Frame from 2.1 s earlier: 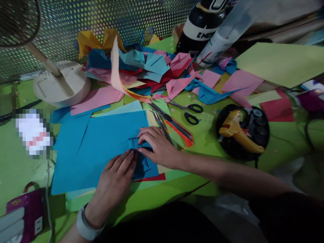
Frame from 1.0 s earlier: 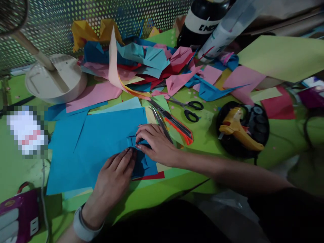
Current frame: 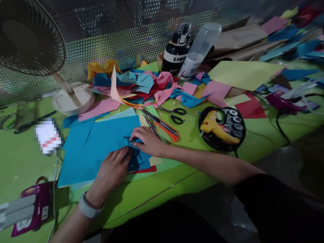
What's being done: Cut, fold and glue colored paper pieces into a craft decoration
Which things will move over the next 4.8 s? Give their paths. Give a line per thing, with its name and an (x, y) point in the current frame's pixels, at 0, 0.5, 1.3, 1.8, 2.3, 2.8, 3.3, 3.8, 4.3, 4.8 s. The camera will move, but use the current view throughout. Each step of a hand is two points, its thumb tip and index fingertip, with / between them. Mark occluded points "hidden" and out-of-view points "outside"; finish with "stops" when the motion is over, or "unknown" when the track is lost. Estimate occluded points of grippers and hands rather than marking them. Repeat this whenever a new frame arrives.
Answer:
left hand: (124, 162)/(132, 152) (127, 164)/(131, 155) (127, 169)/(134, 161) (125, 167)/(134, 158) (125, 167)/(134, 158) (125, 165)/(135, 154) (125, 166)/(135, 153) (124, 166)/(135, 152) (125, 166)/(135, 151) (130, 169)/(137, 161)
right hand: (132, 143)/(130, 141) (136, 154)/(137, 149) (136, 152)/(139, 153) (137, 154)/(137, 153) (142, 154)/(140, 155) (143, 155)/(141, 155) (140, 154)/(139, 152) (143, 150)/(139, 151) (142, 151)/(139, 150) (140, 155)/(139, 155)

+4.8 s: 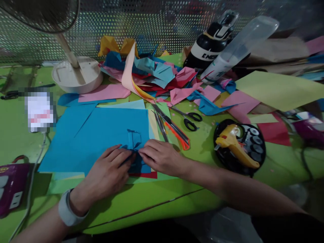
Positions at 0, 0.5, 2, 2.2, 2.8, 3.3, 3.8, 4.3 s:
left hand: (127, 168)/(136, 161) (127, 168)/(130, 168) (124, 167)/(132, 163) (124, 167)/(134, 161) (124, 167)/(134, 162) (124, 165)/(137, 152) stops
right hand: (141, 155)/(140, 154) (143, 154)/(142, 154) (140, 163)/(142, 158) stops

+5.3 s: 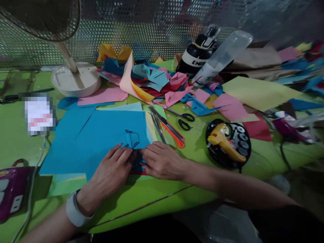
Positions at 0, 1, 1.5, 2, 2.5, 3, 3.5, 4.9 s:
folded blue paper cutout: (135, 147) (135, 146) (135, 146) (135, 147) (120, 131) (107, 143) (107, 140) (126, 153)
left hand: (129, 163)/(136, 154) (127, 165)/(135, 154) (125, 164)/(136, 154) (125, 164)/(135, 155) (98, 139)/(103, 126) (112, 144)/(100, 124) (111, 144)/(108, 137) (120, 157)/(117, 149)
right hand: (141, 166)/(144, 160) (135, 150)/(145, 154) (131, 151)/(146, 154) (140, 149)/(149, 152) (131, 137)/(137, 140) (121, 146)/(126, 148) (121, 150)/(126, 152) (119, 150)/(129, 150)

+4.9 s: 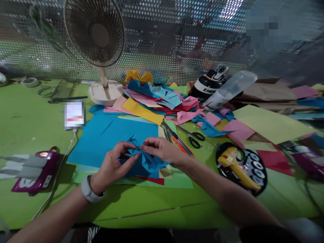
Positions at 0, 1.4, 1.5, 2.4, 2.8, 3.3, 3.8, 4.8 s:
left hand: (137, 156)/(135, 149) (136, 155)/(138, 151) (136, 155)/(138, 150) (136, 153)/(135, 150) (137, 151)/(129, 142) (137, 152)/(132, 141) (137, 151)/(131, 140) (142, 155)/(136, 162)
right hand: (139, 148)/(145, 152) (140, 149)/(141, 151) (140, 150)/(141, 150) (138, 153)/(142, 152) (139, 155)/(143, 153) (140, 155)/(146, 153) (140, 154)/(146, 152) (137, 150)/(141, 148)

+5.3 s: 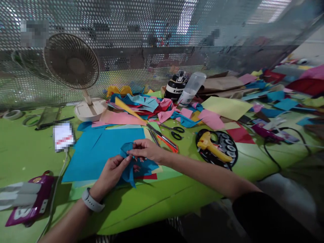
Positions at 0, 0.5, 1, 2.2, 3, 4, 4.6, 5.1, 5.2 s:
folded blue paper cutout: (130, 161) (131, 165) (131, 168) (138, 140) (127, 139) (129, 143) (125, 146) (123, 148) (123, 148)
left hand: (133, 156)/(132, 167) (136, 163)/(136, 171) (136, 165)/(137, 173) (128, 159)/(127, 146) (121, 152)/(119, 143) (127, 157)/(117, 137) (116, 151)/(117, 145) (114, 150)/(114, 140) (114, 149)/(113, 141)
right hand: (127, 154)/(134, 153) (134, 142)/(135, 153) (132, 150)/(136, 156) (141, 142)/(140, 142) (145, 141)/(136, 134) (146, 139)/(136, 131) (139, 146)/(136, 143) stops

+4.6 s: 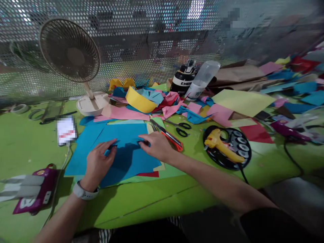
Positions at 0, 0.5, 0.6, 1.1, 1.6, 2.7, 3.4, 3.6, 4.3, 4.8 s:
folded blue paper cutout: (127, 141) (124, 144) (124, 144) (124, 147) (128, 139) (115, 138) stops
orange utility knife: (171, 137) (171, 137) (171, 137) (171, 137) hidden (169, 126) (169, 125) (173, 125) (172, 129) (172, 127)
left hand: (116, 147)/(117, 140) (114, 146)/(114, 135) (113, 145)/(113, 136) (116, 145)/(114, 136) (116, 146)/(120, 136) (138, 157)/(141, 141) (133, 158)/(134, 142) (144, 184)/(151, 156) (149, 174)/(149, 152) (152, 176)/(151, 153)
right hand: (140, 142)/(137, 138) (141, 144)/(139, 141) (142, 143)/(139, 140) (136, 154)/(137, 157) (148, 132)/(144, 134) (175, 132)/(175, 129) (165, 137)/(166, 137) (165, 138)/(166, 138) (175, 138)/(175, 138) (176, 137)/(178, 138)

